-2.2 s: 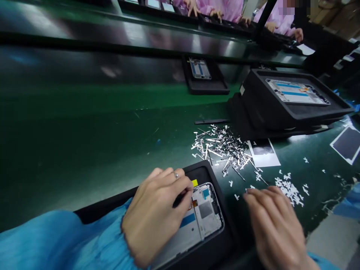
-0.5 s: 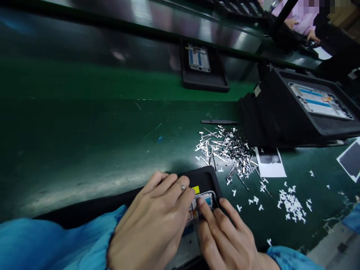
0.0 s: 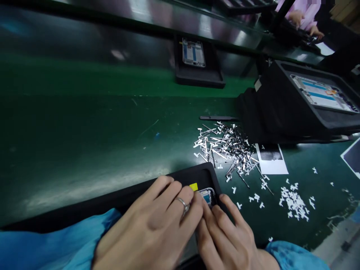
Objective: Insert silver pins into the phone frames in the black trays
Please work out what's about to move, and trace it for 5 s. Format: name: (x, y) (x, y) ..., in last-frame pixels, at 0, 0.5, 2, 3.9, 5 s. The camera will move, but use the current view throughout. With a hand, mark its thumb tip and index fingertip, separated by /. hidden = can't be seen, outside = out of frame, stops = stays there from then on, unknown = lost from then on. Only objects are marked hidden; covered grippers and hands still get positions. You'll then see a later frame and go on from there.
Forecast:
left hand: (184, 213)/(203, 201) (188, 201)/(188, 212) (169, 191)/(166, 213) unknown
right hand: (210, 235)/(194, 222) (210, 253)/(193, 223) (205, 249)/(190, 222) unknown

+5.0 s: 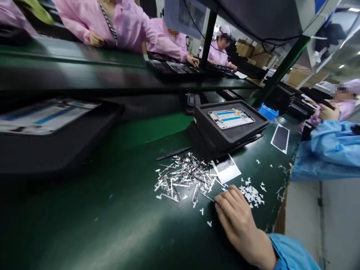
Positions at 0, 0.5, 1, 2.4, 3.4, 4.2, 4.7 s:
thin silver pin: (209, 198) hidden hidden (207, 189) (204, 226) hidden hidden
right hand: (223, 205)/(214, 203) (214, 210)/(211, 209) (215, 200)/(218, 206) (212, 184)/(213, 193) (248, 189)/(248, 197) outside (184, 267)/outside

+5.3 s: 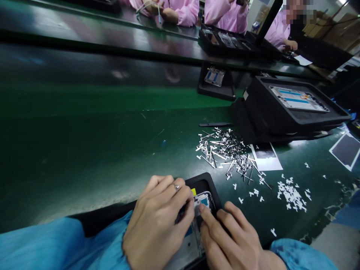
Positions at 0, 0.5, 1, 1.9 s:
left hand: (193, 193)/(190, 209) (187, 193)/(189, 209) (178, 198)/(188, 204) unknown
right hand: (215, 237)/(202, 233) (211, 230)/(198, 226) (204, 221)/(195, 224) (206, 226)/(194, 226)

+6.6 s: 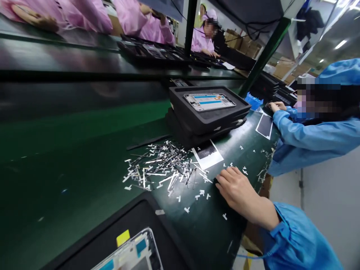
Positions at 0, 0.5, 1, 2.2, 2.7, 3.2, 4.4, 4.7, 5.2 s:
black tray with phone frame: hidden hidden (131, 234) outside outside stops
thin silver pin: hidden hidden (208, 180) (140, 255) hidden hidden hidden hidden hidden
right hand: (218, 182)/(219, 188) (215, 178)/(218, 186) (212, 181)/(214, 187) (148, 246)/(153, 263) outside outside outside outside outside

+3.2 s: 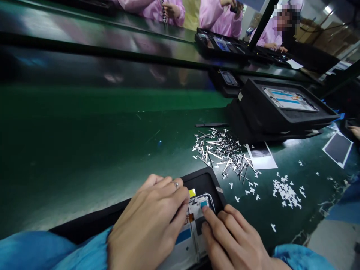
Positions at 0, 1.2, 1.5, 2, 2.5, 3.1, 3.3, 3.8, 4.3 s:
left hand: (185, 194)/(186, 209) (190, 212)/(190, 207) (180, 190)/(188, 206) (178, 188)/(187, 202) (181, 191)/(190, 203) (180, 189)/(191, 201) (180, 192)/(190, 204) (181, 210)/(197, 201) unknown
right hand: (220, 242)/(203, 234) (202, 228)/(195, 221) (205, 228)/(198, 226) (204, 226)/(199, 227) (206, 228)/(199, 228) (206, 228)/(197, 224) (204, 225)/(196, 220) (207, 225)/(197, 225) (204, 225)/(196, 225)

